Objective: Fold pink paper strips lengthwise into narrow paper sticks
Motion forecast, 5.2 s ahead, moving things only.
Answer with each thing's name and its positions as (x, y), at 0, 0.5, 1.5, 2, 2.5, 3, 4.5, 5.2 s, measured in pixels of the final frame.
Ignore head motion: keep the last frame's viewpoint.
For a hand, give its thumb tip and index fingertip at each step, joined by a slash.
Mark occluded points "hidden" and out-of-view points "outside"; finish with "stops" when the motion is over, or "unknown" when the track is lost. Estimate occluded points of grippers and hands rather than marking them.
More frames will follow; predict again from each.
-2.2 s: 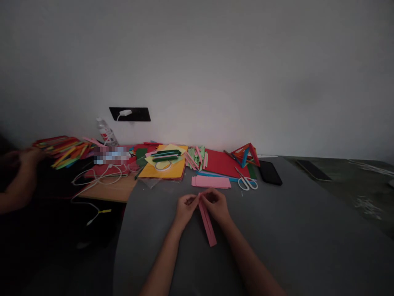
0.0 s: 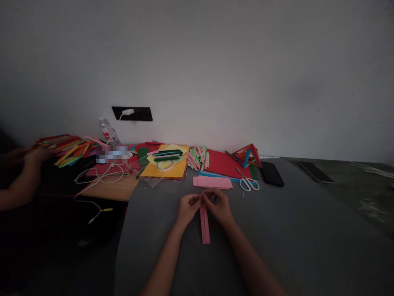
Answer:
pink paper strip: (204, 219) (202, 223) (199, 223) (199, 222) (202, 221) (203, 220) (207, 196) (205, 191)
left hand: (204, 200)/(204, 199) (201, 197)/(202, 199) (200, 196)/(201, 198) (200, 196)/(201, 198) (200, 195)/(201, 198) (199, 196)/(200, 196) (205, 201)/(207, 202) (197, 193)/(203, 192)
right hand: (205, 196)/(204, 195) (204, 198)/(202, 199) (204, 197)/(203, 199) (204, 198)/(202, 198) (204, 195)/(202, 196) (203, 195)/(200, 197) (221, 186)/(219, 191) (202, 199)/(200, 195)

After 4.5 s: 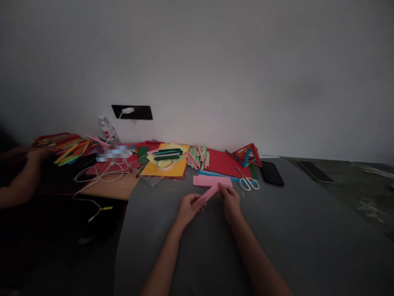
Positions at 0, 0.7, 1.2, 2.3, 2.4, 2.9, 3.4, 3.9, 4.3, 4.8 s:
pink paper strip: (207, 195) (205, 190) (205, 190) (207, 188) (207, 188) (207, 189) (208, 190) (210, 188) (209, 187) (207, 183)
left hand: (206, 200)/(207, 201) (197, 192)/(203, 191) (199, 193)/(204, 191) (201, 195)/(204, 189) (200, 196)/(203, 189) (201, 196)/(203, 189) (200, 194)/(203, 189) stops
right hand: (221, 185)/(219, 190) (202, 198)/(200, 194) (202, 196)/(201, 194) (202, 195)/(203, 195) (203, 195)/(203, 195) (203, 194)/(204, 194) (204, 193)/(207, 195) (202, 194)/(201, 196) (204, 193)/(204, 200) (207, 193)/(206, 190)

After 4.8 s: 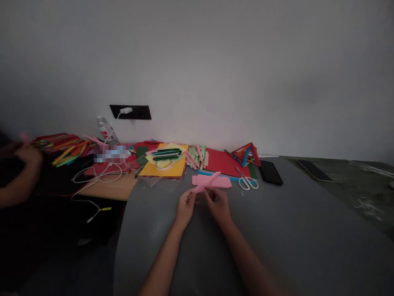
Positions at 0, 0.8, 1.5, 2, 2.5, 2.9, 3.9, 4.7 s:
pink paper strip: (206, 183) (206, 185) (206, 186) (208, 185) (206, 181) (193, 183) (195, 182) (192, 183)
right hand: (206, 193)/(205, 190) (201, 196)/(199, 194) (201, 198)/(197, 194) (203, 193)/(206, 194) (201, 195)/(200, 196) stops

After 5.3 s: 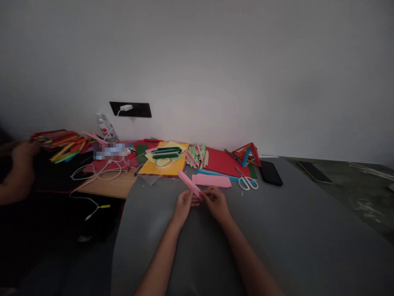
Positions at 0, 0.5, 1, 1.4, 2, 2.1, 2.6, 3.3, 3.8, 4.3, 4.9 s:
pink paper strip: (191, 185) (187, 186) (186, 187) (185, 190) (187, 192) (189, 192) (195, 209) (209, 213) (209, 212) (205, 213) (205, 215)
left hand: (195, 190)/(199, 193) (194, 190)/(197, 192) (196, 191)/(197, 191) (198, 193)/(198, 194) (199, 193)/(200, 194) (201, 196)/(202, 195) (192, 190)/(197, 190) (201, 195)/(201, 200) stops
right hand: (203, 193)/(201, 197) (204, 192)/(202, 196) (203, 194)/(201, 198) (204, 192)/(203, 197) (206, 190)/(204, 193) (207, 190)/(206, 192) (211, 189)/(214, 197) (201, 196)/(201, 187) (204, 193)/(202, 194) (202, 194)/(199, 196) (201, 196)/(196, 193)

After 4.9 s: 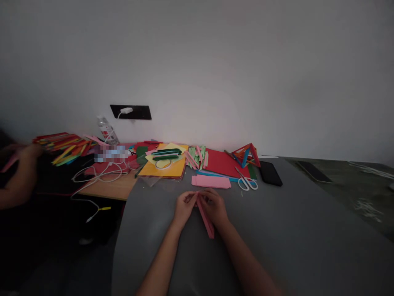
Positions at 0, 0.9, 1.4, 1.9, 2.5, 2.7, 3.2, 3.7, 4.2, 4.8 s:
pink paper strip: (205, 215) (205, 216) (205, 216) (206, 216) (202, 217) (202, 217) (201, 219) (201, 217) (196, 221) (192, 221)

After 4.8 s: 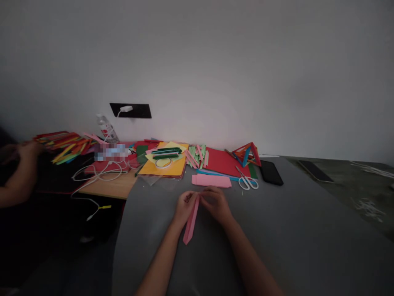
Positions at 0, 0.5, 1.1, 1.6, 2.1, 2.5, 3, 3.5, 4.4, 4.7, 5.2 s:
pink paper strip: (192, 220) (198, 220) (199, 220) (202, 219) (206, 214) (204, 197) (213, 195) (205, 196) (203, 201) (198, 197) (192, 189)
right hand: (201, 197)/(198, 196) (201, 197)/(198, 197) (202, 195)/(200, 197) (202, 195)/(201, 196) (202, 193)/(201, 195) (203, 193)/(201, 191) (203, 196)/(198, 189) (202, 194)/(203, 184) (202, 197)/(202, 202) (202, 198)/(202, 203) (203, 198)/(203, 197)

